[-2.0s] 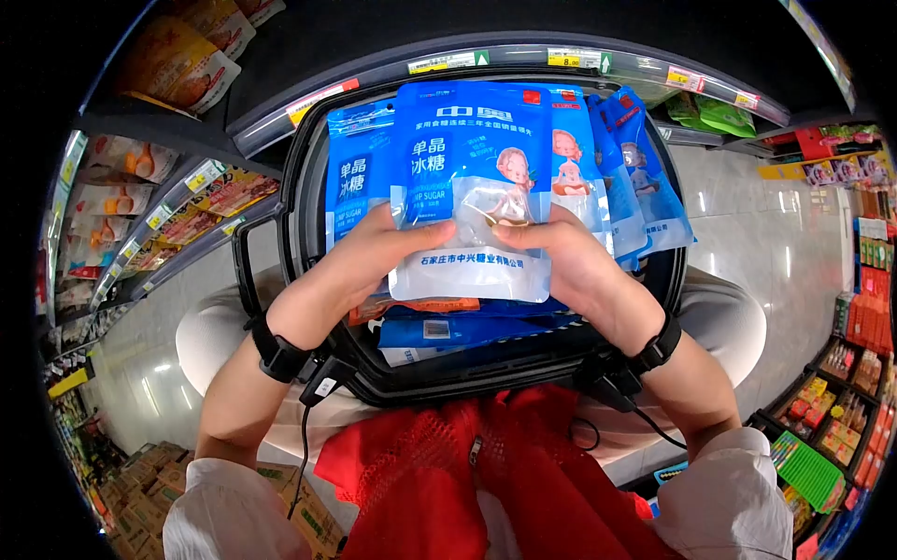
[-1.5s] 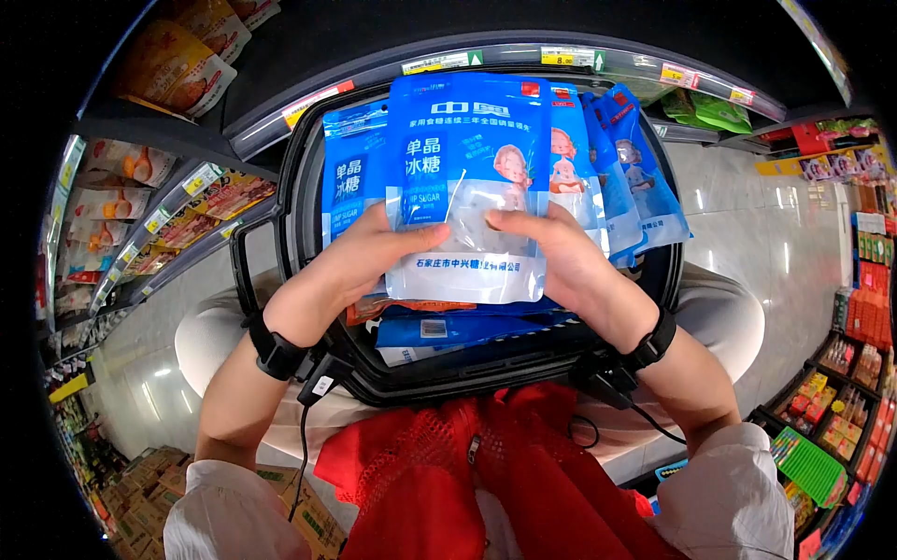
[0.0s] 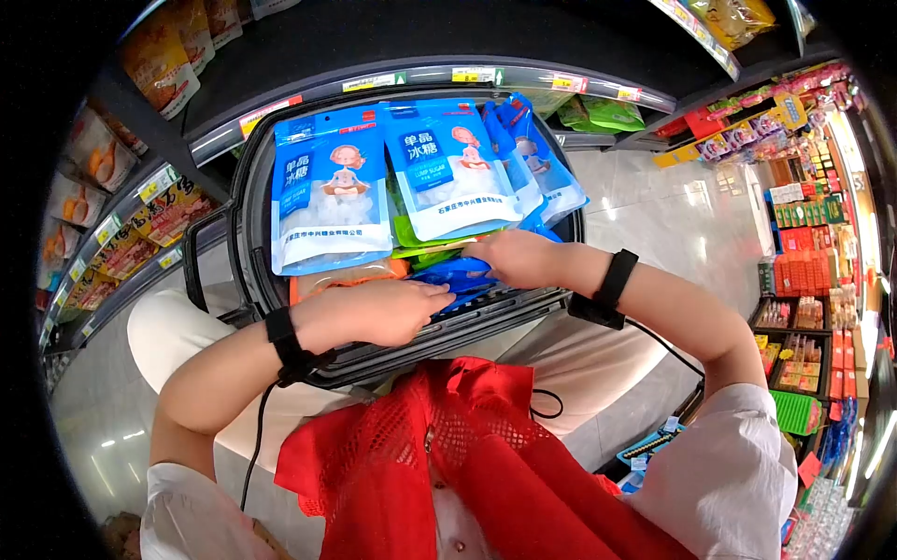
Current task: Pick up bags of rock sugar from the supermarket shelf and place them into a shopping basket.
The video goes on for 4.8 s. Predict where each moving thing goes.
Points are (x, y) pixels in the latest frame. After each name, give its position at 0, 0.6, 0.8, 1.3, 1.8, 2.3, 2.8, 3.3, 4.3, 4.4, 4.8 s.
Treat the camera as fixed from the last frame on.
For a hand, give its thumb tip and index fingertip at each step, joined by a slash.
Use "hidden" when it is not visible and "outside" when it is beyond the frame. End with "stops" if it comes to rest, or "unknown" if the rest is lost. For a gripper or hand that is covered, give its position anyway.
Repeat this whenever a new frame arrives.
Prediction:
blue and white rock sugar bag: hidden hidden outside outside outside outside outside outside outside outside (399, 71)
left hand: (427, 323)/(450, 297) (421, 303)/(440, 292) (420, 304)/(440, 292) (337, 160)/(349, 127) (334, 255)/(354, 165) (346, 271)/(355, 175) (311, 142)/(305, 96) (283, 110)/(278, 77) (279, 97)/(275, 62) (288, 82)/(276, 44) (358, 103)/(374, 112)
right hand: (493, 269)/(472, 254) (504, 292)/(482, 253) (522, 290)/(498, 254) (442, 111)/(441, 95) (405, 165)/(410, 122) (404, 170)/(409, 125) (392, 98)/(403, 77) outside outside outside (467, 43)/(433, 51)

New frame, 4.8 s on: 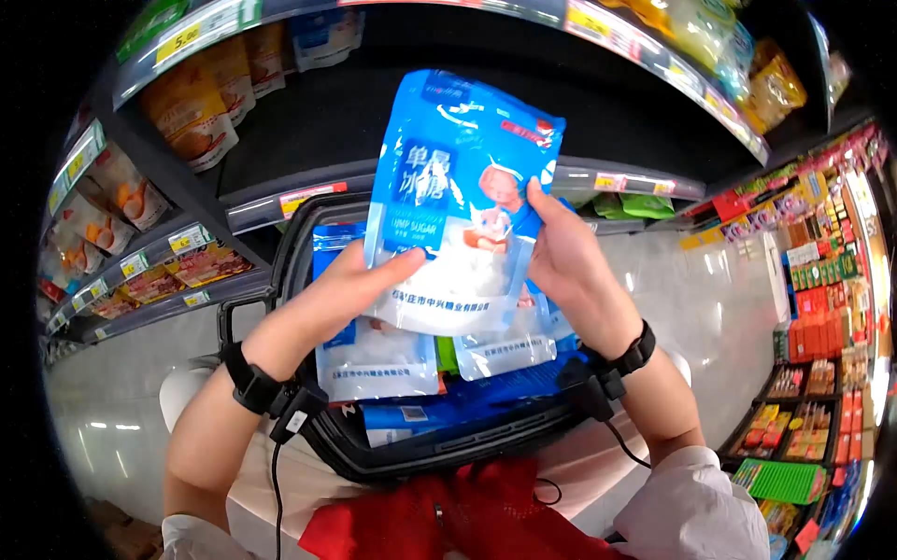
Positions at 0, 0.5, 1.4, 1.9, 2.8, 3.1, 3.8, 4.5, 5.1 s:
blue and white rock sugar bag: (460, 204) (470, 255) (464, 261) (465, 262) (465, 264) (467, 265) (465, 265) (460, 292) (468, 298)
left hand: (419, 246)/(431, 244) (437, 295)/(435, 284) (436, 304)/(433, 294) (443, 312)/(438, 296) (455, 351)/(454, 311) (456, 350)/(456, 312) (454, 350)/(453, 311) (439, 301)/(444, 307) (425, 288)/(443, 299)
right hand: (531, 175)/(493, 174) (541, 253)/(496, 250) stops

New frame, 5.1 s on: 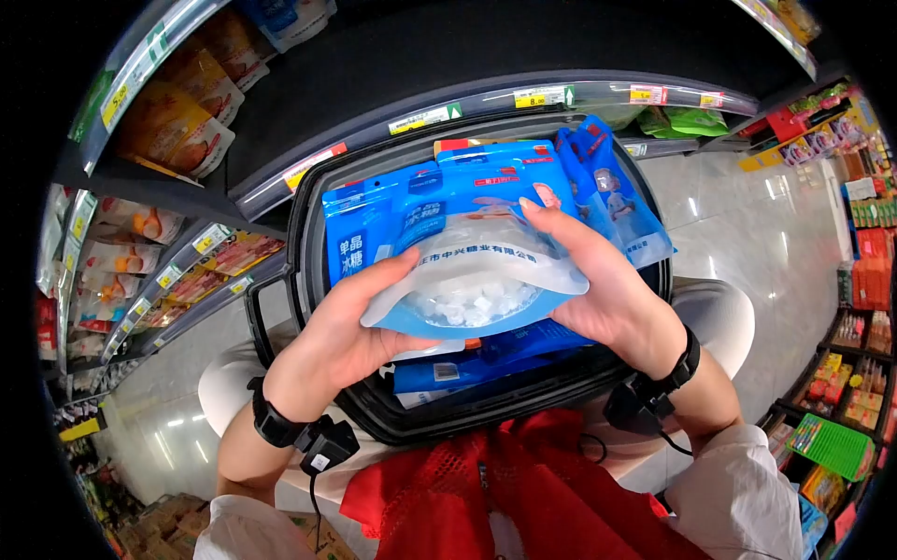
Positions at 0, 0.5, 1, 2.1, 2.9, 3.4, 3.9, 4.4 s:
blue and white rock sugar bag: (474, 245) (465, 212) (480, 270) (407, 221) (391, 220) (362, 220) stops
left hand: (406, 244)/(443, 250) (419, 253)/(434, 228) (339, 215)/(377, 225) (374, 259)/(359, 205) (379, 263)/(383, 190) (344, 224)/(350, 194) (316, 177)/(317, 159) (318, 173)/(315, 156)
right hand: (533, 196)/(491, 202) (518, 235)/(492, 209) (569, 233)/(528, 209) (461, 235)/(451, 183) (435, 227)/(424, 158) (395, 194)/(416, 148) (302, 33)/outside (313, 8)/outside

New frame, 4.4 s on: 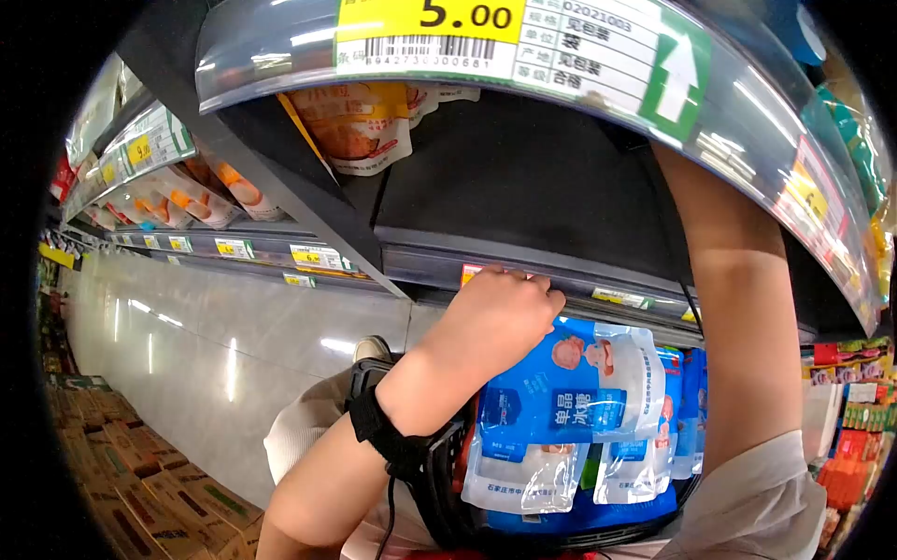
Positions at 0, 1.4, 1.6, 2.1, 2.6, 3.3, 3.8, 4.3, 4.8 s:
blue and white rock sugar bag: hidden (740, 462) (703, 533) (661, 486) (642, 453) (641, 479) (651, 497) (661, 490) (656, 498)
left hand: (539, 324)/(542, 300) (631, 425)/(673, 363) (642, 497)/(656, 448) (627, 469)/(632, 459) (632, 460)/(620, 448) (632, 479)/(629, 449) (633, 502)/(624, 470) (618, 427)/(618, 401) (598, 501)/(600, 476)
right hand: (572, 71)/(595, 48) (804, 404)/(812, 407) (778, 503)/(784, 510) (736, 465)/(743, 426) (679, 481)/(649, 456) (681, 489)/(657, 459) (672, 491)/(664, 467) (730, 467)/(700, 456) (718, 437)/(709, 420)

